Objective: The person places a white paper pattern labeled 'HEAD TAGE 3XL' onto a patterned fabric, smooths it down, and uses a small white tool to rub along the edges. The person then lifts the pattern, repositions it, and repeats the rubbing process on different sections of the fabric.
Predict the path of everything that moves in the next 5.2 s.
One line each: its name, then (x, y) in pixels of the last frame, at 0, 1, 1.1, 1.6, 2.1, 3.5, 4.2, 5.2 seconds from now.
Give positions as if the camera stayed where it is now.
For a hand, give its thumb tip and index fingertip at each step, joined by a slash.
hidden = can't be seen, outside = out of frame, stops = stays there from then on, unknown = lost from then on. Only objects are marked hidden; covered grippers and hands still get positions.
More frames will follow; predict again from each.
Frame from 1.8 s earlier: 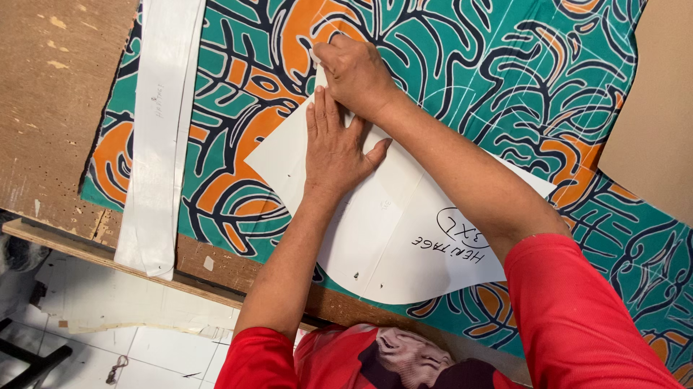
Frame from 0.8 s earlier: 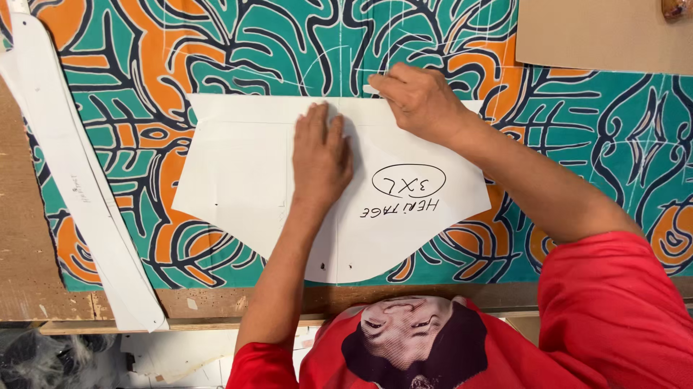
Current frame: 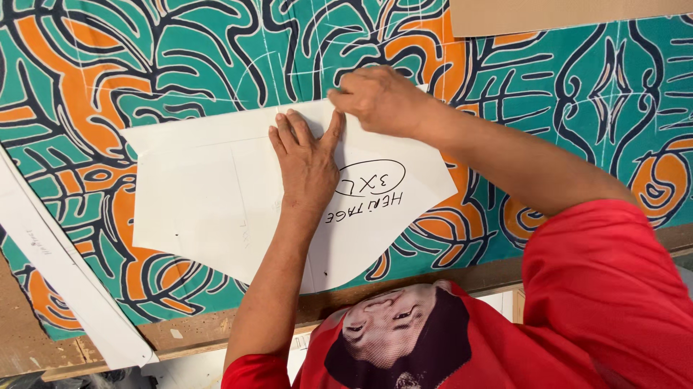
small white tailor's chalk: (332, 94) (460, 88) (453, 88) (447, 104) (444, 107) (454, 206) (212, 114) (182, 71)
left hand: (318, 149)/(335, 108) (410, 126)/(431, 100) (411, 124)/(430, 100) (419, 125)/(429, 101) (423, 133)/(424, 105) (271, 168)/(253, 145) (266, 149)/(243, 122) (275, 146)/(259, 119)
right hand: (352, 105)/(332, 94) (457, 92)/(470, 79) (451, 94)/(460, 80) (445, 108)/(448, 96) (448, 110)/(445, 94) (456, 210)/(456, 199) (216, 120)/(209, 101) (184, 75)/(178, 61)

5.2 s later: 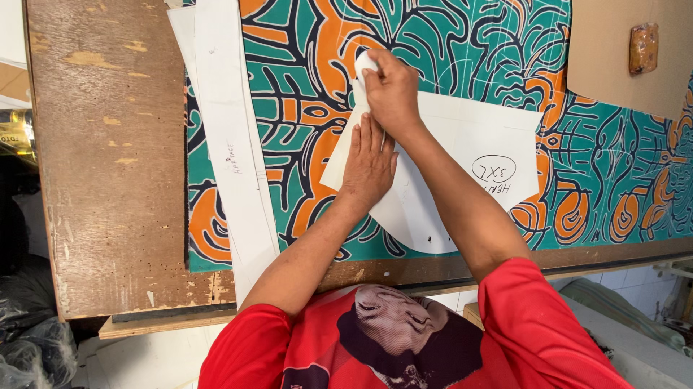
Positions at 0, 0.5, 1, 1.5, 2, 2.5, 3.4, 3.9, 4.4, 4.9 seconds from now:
small white tailor's chalk: (366, 66) (403, 119) (375, 116) (370, 121) (328, 207) (350, 180) hidden hidden hidden hidden
left hand: (396, 154)/(387, 127) (373, 127)/(383, 115) (360, 100)/(383, 81) (357, 103)/(382, 84) (353, 109)/(382, 85) (359, 144)/(376, 109) (310, 149)/(323, 106) (308, 106)/(319, 97) (304, 115)/(322, 91) (306, 121)/(325, 92)
right hand: (367, 70)/(367, 56) (403, 120)/(408, 110) (370, 123)/(373, 111) (364, 129)/(366, 121) (329, 204)/(329, 195) (356, 189)/(352, 173) (328, 213)/(328, 198) (374, 208)/(375, 191) (325, 154)/(319, 142) (336, 163)/(326, 148)

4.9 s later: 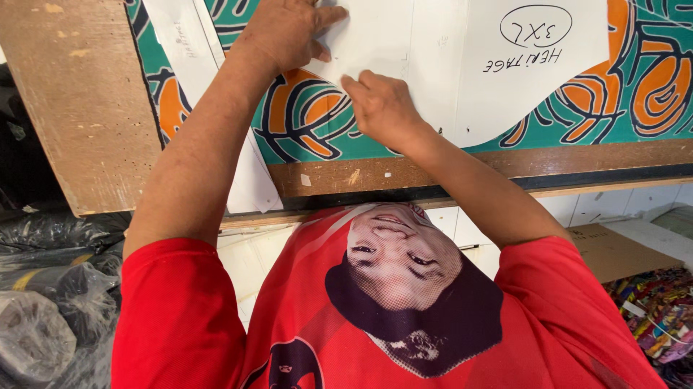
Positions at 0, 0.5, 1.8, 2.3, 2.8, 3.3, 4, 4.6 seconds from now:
small white tailor's chalk: hidden (409, 141) hidden hidden (432, 143) (446, 130) (509, 87) (551, 60)
left hand: (322, 51)/(338, 8) (309, 56)/(335, 28) (346, 128)/(368, 103) (372, 141)/(387, 115) (370, 141)/(401, 123) (407, 136)/(411, 124) (402, 135)/(435, 116) (397, 156)/(428, 118)
right hand: (358, 97)/(343, 80) (427, 149)/(408, 136) (456, 145)/(435, 138) (403, 160)/(389, 153) (445, 143)/(435, 139) (454, 137)/(447, 130) (522, 95)/(512, 85) (555, 59)/(560, 58)

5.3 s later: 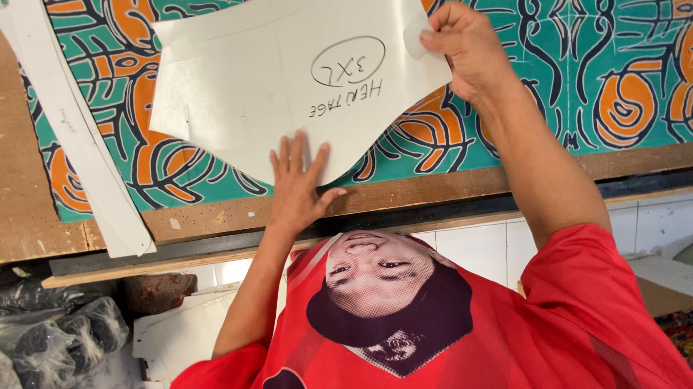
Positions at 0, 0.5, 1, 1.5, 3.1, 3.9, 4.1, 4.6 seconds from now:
white paper sleeve pattern labeled 3XL: (292, 81) (234, 66) (284, 114) (315, 96) outside hidden hidden hidden
small white tailor's chalk: (417, 38) (376, 93) (346, 133) (379, 118) hidden (396, 156) (351, 183) (343, 207)
narrow curved white paper strip: (65, 124) (65, 124) (65, 124) (65, 124) outside (4, 122) (44, 74) (229, 54)
white paper collar pattern with pointed ends: hidden hidden hidden hidden (68, 122) (108, 131) (23, 45) (147, 66)
left hand: (341, 190)/(322, 146) (203, 160)/(177, 145) (221, 188)/(237, 171) (223, 188)/(231, 155) (135, 218)/(89, 226) (127, 194)/(113, 193) (175, 180)/(166, 161) (279, 188)/(276, 169)
right hand: (421, 34)/(425, 29) (390, 11)/(398, 8) (351, 132)/(355, 131) (382, 118)/(387, 114) unknown

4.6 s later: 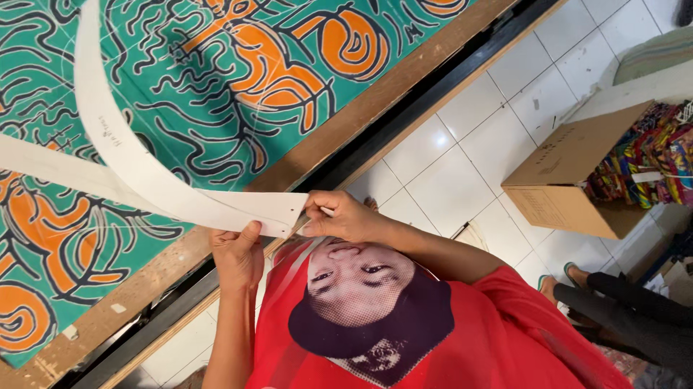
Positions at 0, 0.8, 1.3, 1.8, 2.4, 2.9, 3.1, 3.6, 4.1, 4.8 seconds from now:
narrow curved white paper strip: (112, 135) (131, 93) (59, 132) (6, 316) (44, 293) stops
white paper collar pattern with pointed ends: (70, 175) (137, 227) (201, 205) (308, 135) (288, 157) (276, 157) (276, 154) (276, 156) (275, 164) (284, 153)
left hand: (259, 224)/(247, 207) (208, 226)/(192, 212) (117, 252)/(97, 241) (66, 336)/(54, 340) (111, 325)/(90, 335) (192, 251)/(183, 255) (196, 244)/(193, 249) (204, 243)/(204, 249) (201, 255)/(196, 259) (207, 238)/(206, 245)
right hand: (307, 231)/(297, 216) (351, 203)/(348, 201) (380, 168)/(377, 163) (400, 77)/(394, 71) (377, 89)/(376, 76) (384, 90)/(383, 78) (380, 88)/(379, 79) (385, 88)/(383, 80) (385, 96)/(385, 89) (389, 92)/(391, 82)

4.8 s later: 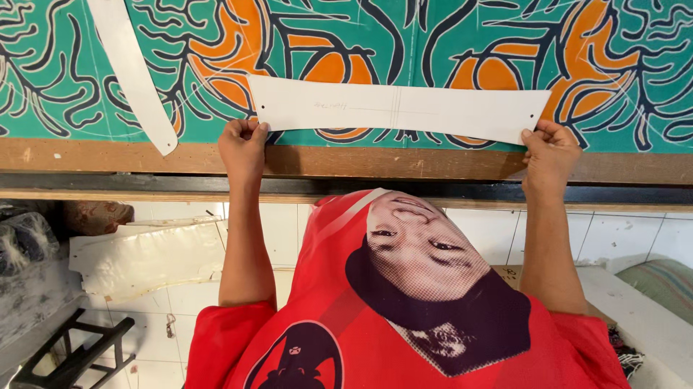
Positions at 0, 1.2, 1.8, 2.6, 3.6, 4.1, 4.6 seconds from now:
left hand: (264, 124)/(257, 130) (274, 128)/(270, 132) (276, 126)/(272, 125) (276, 133)/(271, 132) (279, 129)/(271, 127) (272, 134)/(264, 132) (267, 126)/(267, 126)
right hand: (524, 131)/(533, 124) (533, 121)/(542, 112) (531, 121)/(543, 115) (523, 119)/(536, 111) (526, 120)/(540, 111) (527, 122)/(535, 106) (525, 130)/(530, 117)

